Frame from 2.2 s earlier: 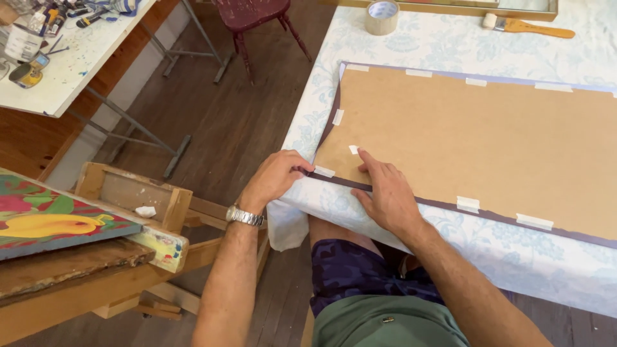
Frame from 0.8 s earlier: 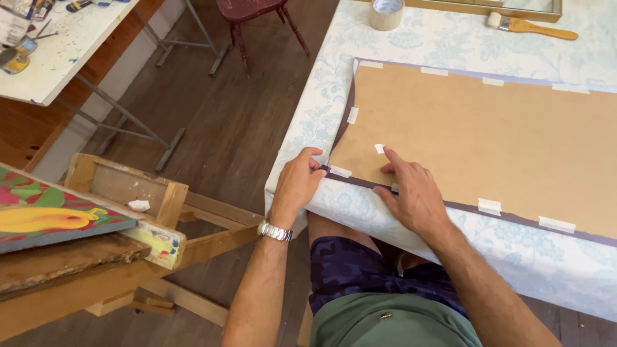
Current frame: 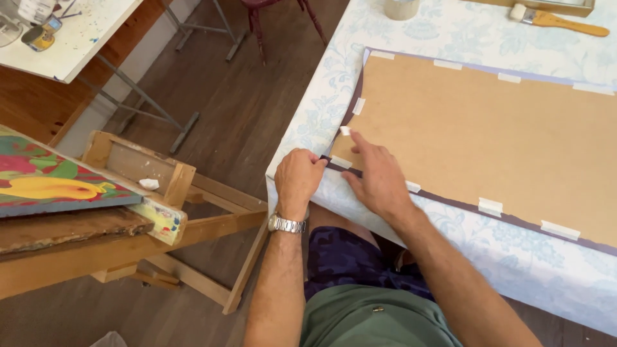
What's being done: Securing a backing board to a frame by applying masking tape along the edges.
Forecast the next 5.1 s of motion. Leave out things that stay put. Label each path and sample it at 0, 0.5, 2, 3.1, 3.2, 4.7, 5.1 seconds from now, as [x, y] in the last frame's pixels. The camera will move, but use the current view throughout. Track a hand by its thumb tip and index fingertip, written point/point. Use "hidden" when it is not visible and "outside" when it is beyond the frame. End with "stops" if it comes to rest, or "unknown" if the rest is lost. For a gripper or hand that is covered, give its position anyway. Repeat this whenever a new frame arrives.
small piece of masking tape: [345, 130] [344, 130] [362, 126] [359, 128] [358, 127] [360, 143] [360, 147]
left hand: [326, 163]/[318, 164] [324, 165]/[322, 168] [326, 159]/[329, 154] [325, 164]/[326, 162] [327, 163]/[328, 161] [333, 166]/[328, 166] [335, 172]/[329, 172]
right hand: [345, 175]/[354, 132] [342, 176]/[352, 133] [357, 163]/[366, 131] [355, 165]/[364, 133] [355, 165]/[363, 133] [361, 159]/[364, 144] [362, 152]/[365, 146]

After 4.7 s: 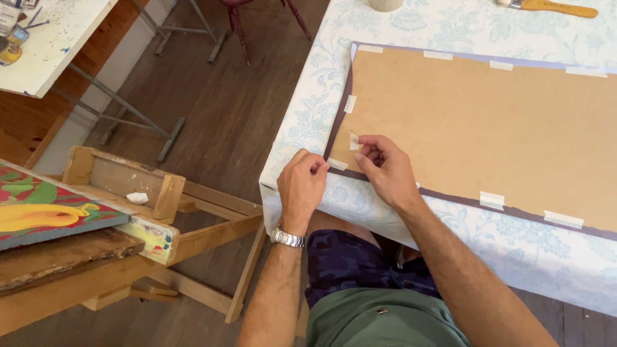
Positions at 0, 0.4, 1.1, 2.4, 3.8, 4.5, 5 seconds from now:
small piece of masking tape: [355, 142] [355, 146] [326, 165] [324, 167] [332, 169] stops
left hand: [329, 167]/[323, 168] [331, 174]/[325, 173] [332, 193]/[326, 171] [333, 192]/[326, 172] [319, 188]/[327, 175] [323, 183]/[330, 167] [330, 183]/[331, 166]
right hand: [358, 158]/[359, 142] [358, 150]/[360, 144] [324, 165]/[342, 166] [327, 163]/[338, 155] [331, 167]/[353, 162] [340, 168]/[355, 168] [346, 170]/[358, 164]

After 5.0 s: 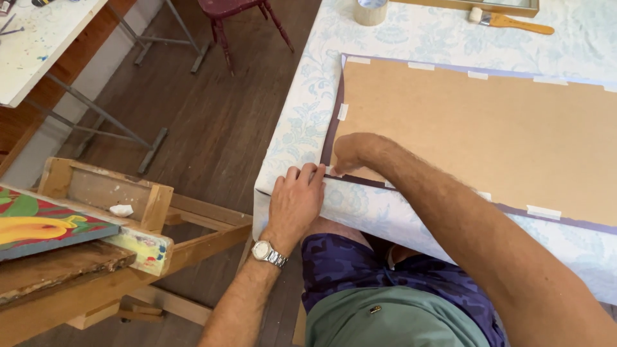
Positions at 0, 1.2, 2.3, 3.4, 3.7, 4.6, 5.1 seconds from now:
cream masking tape roll: hidden hidden outside [458, 276] [449, 280] [459, 283] [611, 254]
small piece of masking tape: hidden hidden hidden hidden hidden [435, 288] [343, 196]
left hand: [323, 184]/[324, 168] [349, 193]/[340, 170] [323, 184]/[307, 156] [476, 275]/[474, 263] [462, 271]/[457, 277] [454, 283]/[450, 292] [353, 195]/[328, 153]
right hand: [337, 173]/[348, 167] [355, 179]/[377, 164] outside [467, 304]/[472, 295] [450, 305]/[455, 286] [445, 296]/[446, 302] [601, 273]/[589, 269]

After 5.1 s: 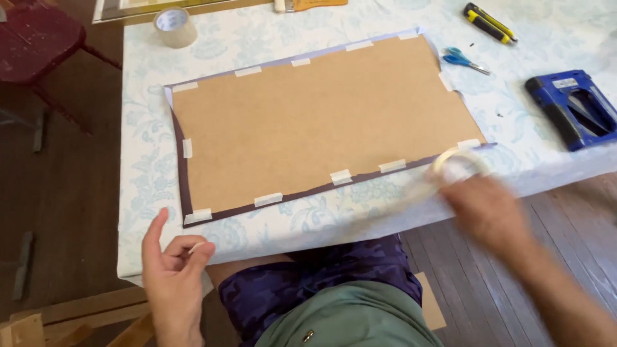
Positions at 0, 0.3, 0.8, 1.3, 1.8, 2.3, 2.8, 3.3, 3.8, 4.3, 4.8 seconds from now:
brown backing board with purple edging: [318, 120] [318, 120] [318, 120] [321, 118] [323, 124] [320, 124] [341, 68] [484, 110] outside [284, 126] [270, 128]
cream masking tape roll: [459, 170] [527, 115] [521, 117] stops
small piece of masking tape: [201, 247] [263, 214] [362, 212] [357, 206] [351, 210] [353, 181] [346, 199] [332, 257] hidden hidden hidden
left hand: [209, 242]/[164, 210] [265, 216]/[254, 208] [360, 211]/[358, 189] [281, 78]/[290, 76] [275, 63]/[279, 68] [284, 42]/[283, 51] [328, 1]/outside [368, 119]/[482, 45] unknown
right hand: [451, 195]/[443, 196] [498, 130]/[511, 106] [364, 220]/[368, 218] [359, 223]/[361, 212] [356, 221]/[352, 213] [356, 206]/[354, 192] [356, 210]/[350, 206] [354, 288]/[337, 261] [502, 69]/[551, 34] [298, 31]/outside [277, 57]/[274, 10]

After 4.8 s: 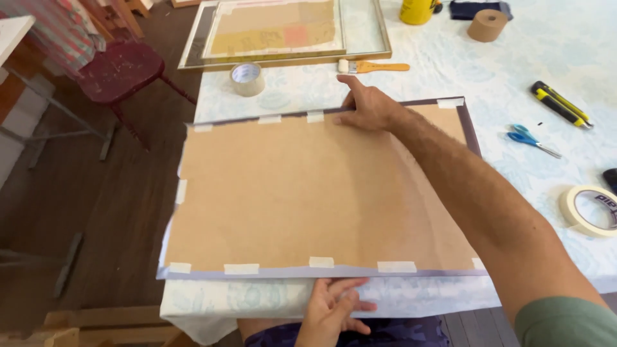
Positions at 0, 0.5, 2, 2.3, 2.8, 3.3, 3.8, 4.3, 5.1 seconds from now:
small piece of masking tape: hidden [523, 174] [534, 233] [531, 229] [520, 229] [518, 231] [527, 234] [533, 244] [551, 264]
left hand: [355, 292]/[348, 277] [374, 302]/[377, 303] [501, 260]/[504, 242] [505, 256]/[508, 233] [486, 256]/[498, 261] [488, 264]/[493, 263] [503, 268]/[499, 259] [503, 265]/[497, 260] [552, 273]/[552, 259]
right hand: [337, 121]/[340, 78] [516, 203]/[516, 177] [512, 271]/[533, 236] [513, 270]/[530, 231] [519, 271]/[522, 228] [516, 273]/[515, 231] [522, 278]/[525, 234] [526, 266]/[532, 246] [546, 278]/[549, 268]

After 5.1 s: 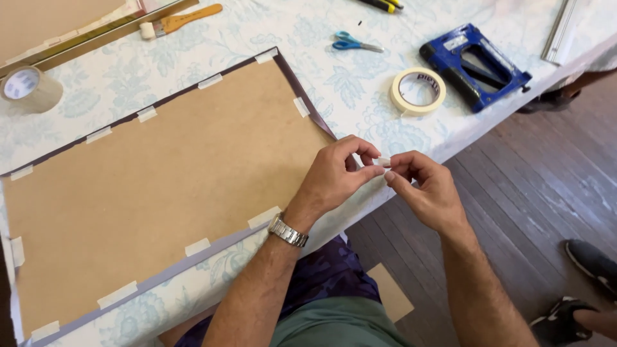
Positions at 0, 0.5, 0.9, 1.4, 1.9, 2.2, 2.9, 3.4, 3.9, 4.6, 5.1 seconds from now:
small piece of masking tape: [383, 162] [378, 185] [378, 208] [380, 169] [371, 170] [370, 166] [366, 167] [360, 165] [355, 168] stops
left hand: [381, 171]/[377, 158] [373, 177]/[368, 188] [372, 202]/[368, 201] [364, 178]/[367, 170] [361, 170]/[363, 172] [360, 171]/[365, 171] [360, 171]/[362, 170] [356, 172]/[364, 147] [352, 174]/[366, 152] [323, 208]/[323, 193] [323, 208]/[323, 194]
right hand: [386, 175]/[387, 164] [397, 176]/[379, 180] [382, 205]/[383, 208] [387, 167]/[385, 174] [376, 166]/[374, 172] [373, 166]/[371, 171] [369, 166]/[366, 171] [373, 163]/[366, 169] [359, 180]/[364, 170] [354, 174]/[363, 174] [351, 177]/[358, 179]

